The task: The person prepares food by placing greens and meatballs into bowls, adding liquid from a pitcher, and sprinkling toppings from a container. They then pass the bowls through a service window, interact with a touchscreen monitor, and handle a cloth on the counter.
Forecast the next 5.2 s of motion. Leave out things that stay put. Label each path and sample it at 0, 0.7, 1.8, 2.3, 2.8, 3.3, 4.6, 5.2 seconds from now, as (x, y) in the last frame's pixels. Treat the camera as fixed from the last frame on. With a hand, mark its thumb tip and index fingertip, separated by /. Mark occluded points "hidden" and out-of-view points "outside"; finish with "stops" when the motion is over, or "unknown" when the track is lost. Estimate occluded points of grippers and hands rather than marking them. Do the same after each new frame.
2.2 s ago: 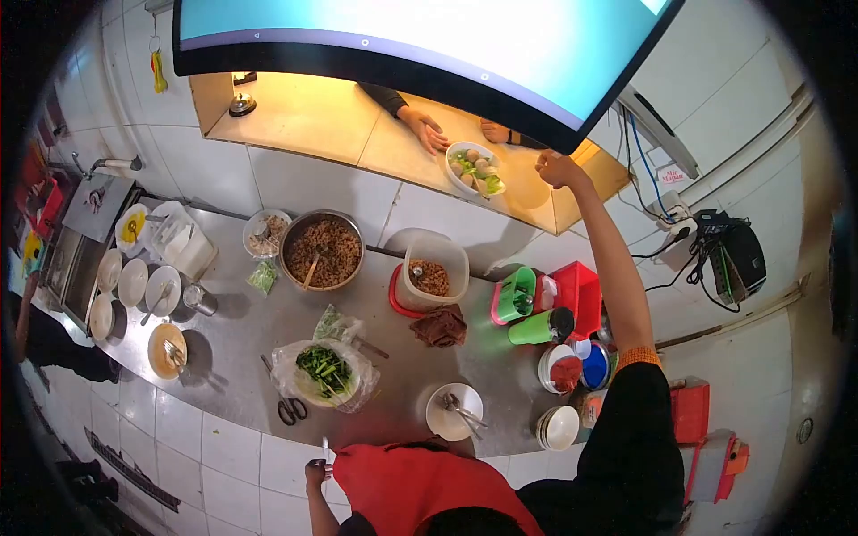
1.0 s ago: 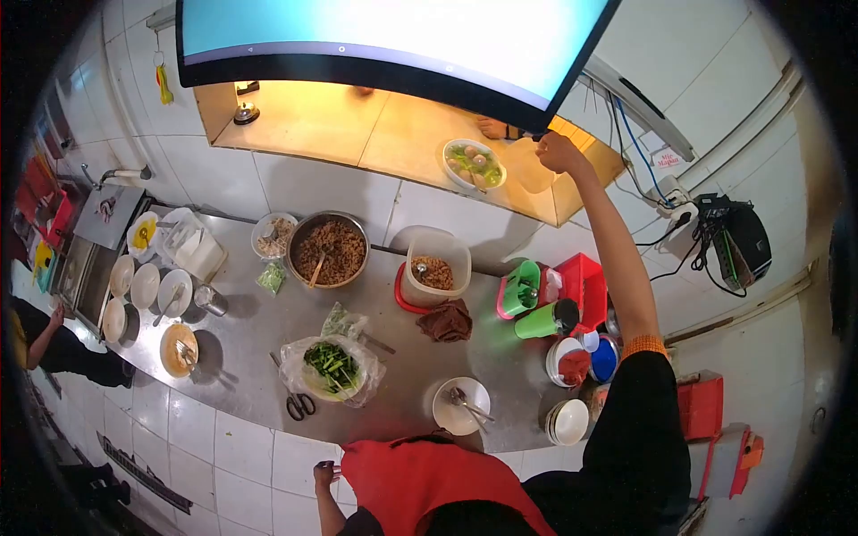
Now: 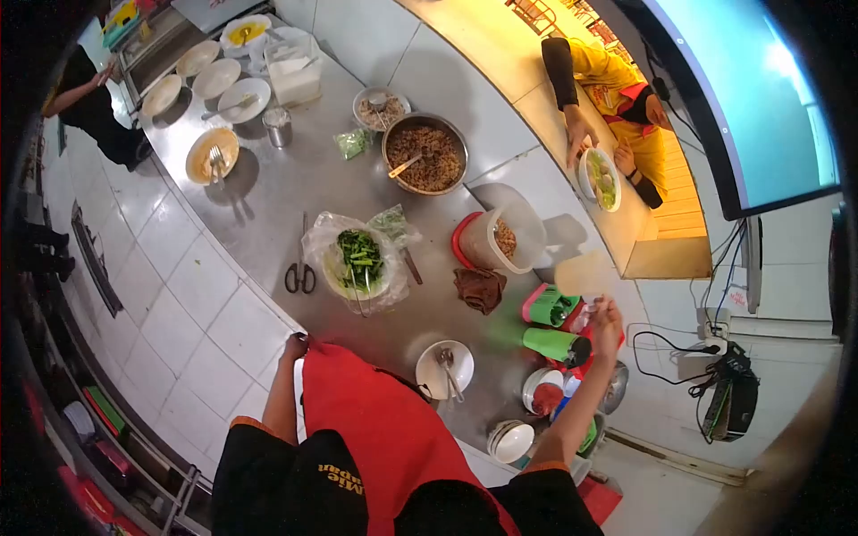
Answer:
translucent plastic pitcher: (579, 275) (490, 315) (455, 308) (437, 325) (434, 324) (442, 352) (536, 486) hidden
left hand: (307, 332)/(305, 333) (311, 345)/(308, 342) (319, 344)/(311, 329) (315, 345)/(310, 345) (315, 340)/(311, 340) (306, 331)/(311, 335) (329, 348)/(333, 346) (341, 409)/(326, 412)
right hand: (602, 298)/(597, 297) (510, 335)/(508, 334) (473, 329)/(475, 328) (460, 344)/(461, 342) (457, 341)/(458, 339) (460, 379)/(464, 377) (537, 501)/(537, 500) (531, 475)/(531, 474)

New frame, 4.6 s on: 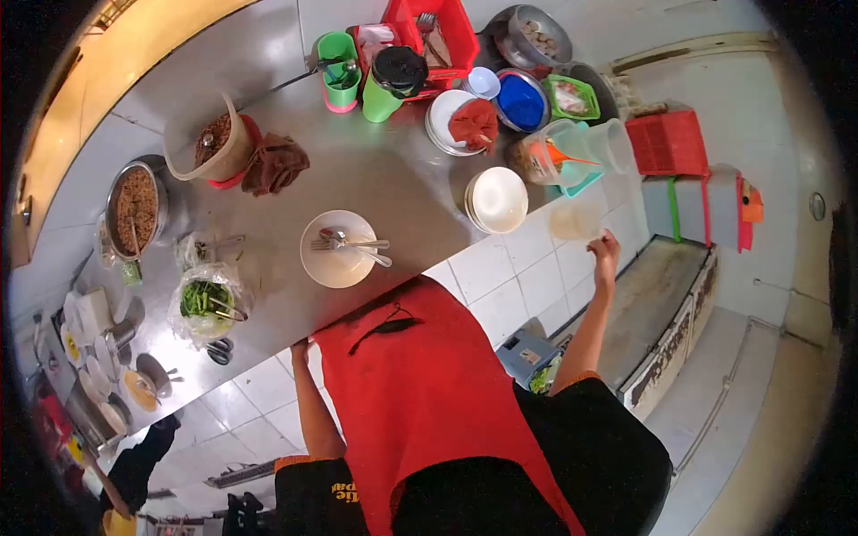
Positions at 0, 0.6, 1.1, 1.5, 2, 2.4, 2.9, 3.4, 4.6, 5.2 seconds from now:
brown cloth: (273, 163) (273, 163) (273, 162) (283, 169) (302, 172) (299, 180) (314, 165) (326, 153) (314, 174) (329, 175)
left hand: (304, 328)/(307, 320) (346, 361)/(346, 374) (293, 162)/(278, 147) (274, 155)/(266, 142) (270, 167)/(263, 157) (267, 151)/(275, 153) (309, 155)/(304, 151) (286, 156)/(298, 157) (280, 155)/(286, 154) (307, 146)/(310, 144)
right hand: (593, 234)/(592, 233) (575, 192)/(575, 190) (418, 228)/(414, 220) (343, 162)/(337, 150) (317, 137)/(316, 122) (309, 115)/(292, 107) (294, 145)/(277, 130) (297, 163)/(287, 158) (342, 135)/(314, 151) (337, 140)/(316, 146)

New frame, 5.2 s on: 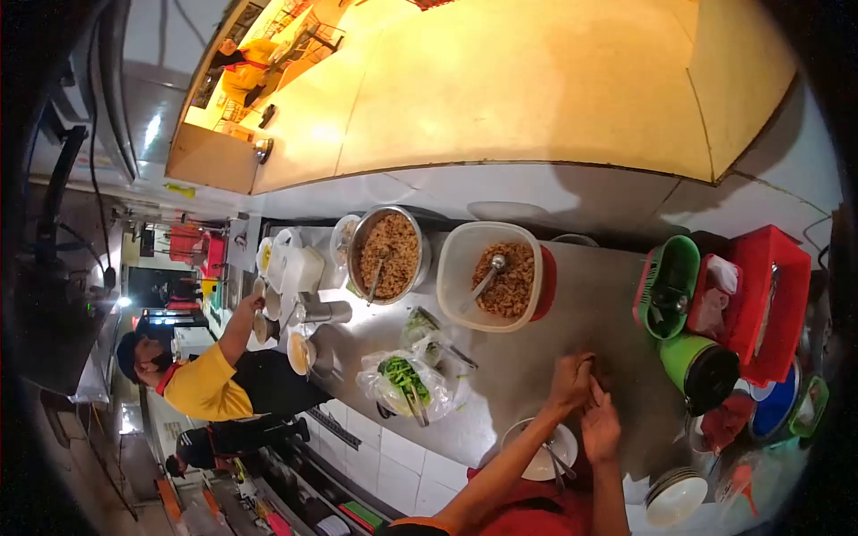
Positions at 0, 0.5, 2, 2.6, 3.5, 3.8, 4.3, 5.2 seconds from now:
brown cloth: (587, 377) (578, 379) (558, 379) (572, 368) (563, 359) (563, 361) stops
left hand: (586, 357)/(591, 351) (560, 359)/(573, 354) (543, 385)/(552, 370) (558, 353)/(566, 339) (555, 340)/(559, 335) stops
right hand: (611, 394)/(593, 372) (579, 385)/(591, 367) (568, 363)/(584, 324) (575, 362)/(583, 342) (573, 353)/(586, 346) stops

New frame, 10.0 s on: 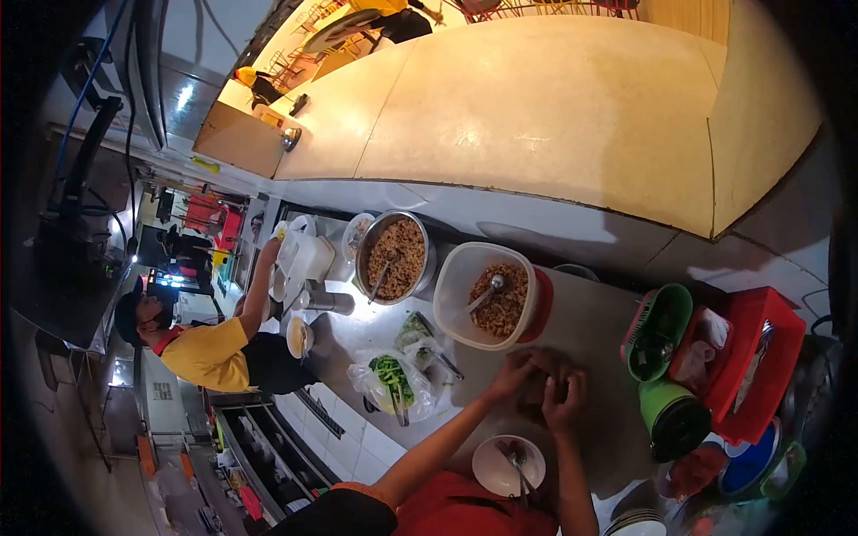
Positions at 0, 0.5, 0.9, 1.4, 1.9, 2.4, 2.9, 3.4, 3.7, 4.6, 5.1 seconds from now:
left hand: (537, 357)/(542, 355) (535, 354)/(538, 355) (537, 358)/(540, 354) (537, 357)/(539, 353) (537, 357)/(540, 354) (536, 356)/(541, 350) (516, 420)/(506, 390) (393, 461)/(382, 441) (158, 378)/(131, 361) (65, 289)/(64, 274) (65, 269)/(61, 257)
right hand: (555, 377)/(565, 371) (561, 375)/(566, 373) (565, 377)/(567, 375) (567, 376)/(566, 377) (563, 375)/(566, 377) (564, 377)/(565, 380) (574, 382)/(575, 379) (560, 394)/(557, 387) (473, 459)/(474, 454) (423, 496)/(432, 484) (434, 489)/(430, 474)

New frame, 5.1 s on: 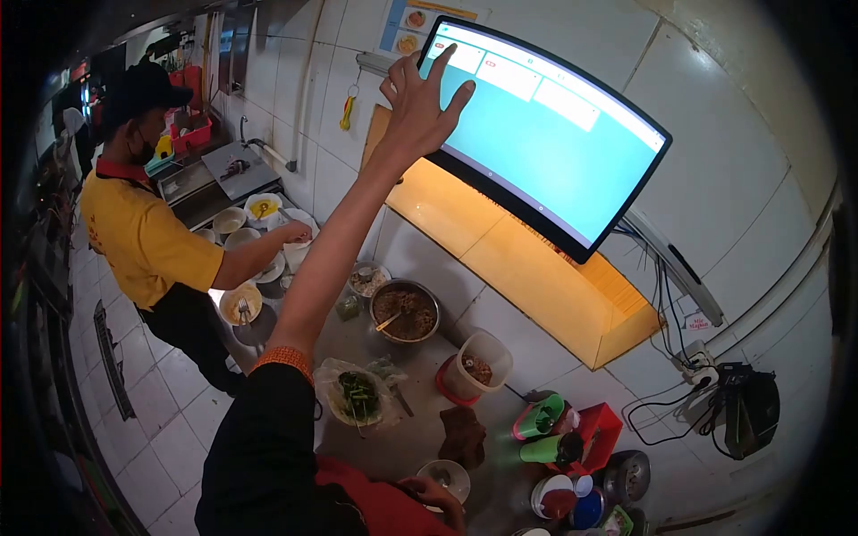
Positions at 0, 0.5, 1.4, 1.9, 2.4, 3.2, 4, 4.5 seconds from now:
white bowl with spoon and fork: (442, 482) (442, 482) (442, 482) (442, 482) (423, 475) (356, 436) (341, 418) (341, 418)
left hand: (474, 88)/(446, 46) (471, 90)/(435, 48) (460, 355)/(465, 341) (384, 459)/(366, 457) (352, 401)/(335, 397) (350, 384)/(341, 382) (328, 365)/(328, 358) (340, 377)/(339, 373)
right hand: (408, 490)/(397, 480) (405, 486)/(397, 475) (405, 484)/(400, 478) (488, 483)/(493, 480) (445, 479)/(446, 484) (377, 433)/(380, 437) (413, 470)/(412, 471) (442, 462)/(448, 456)

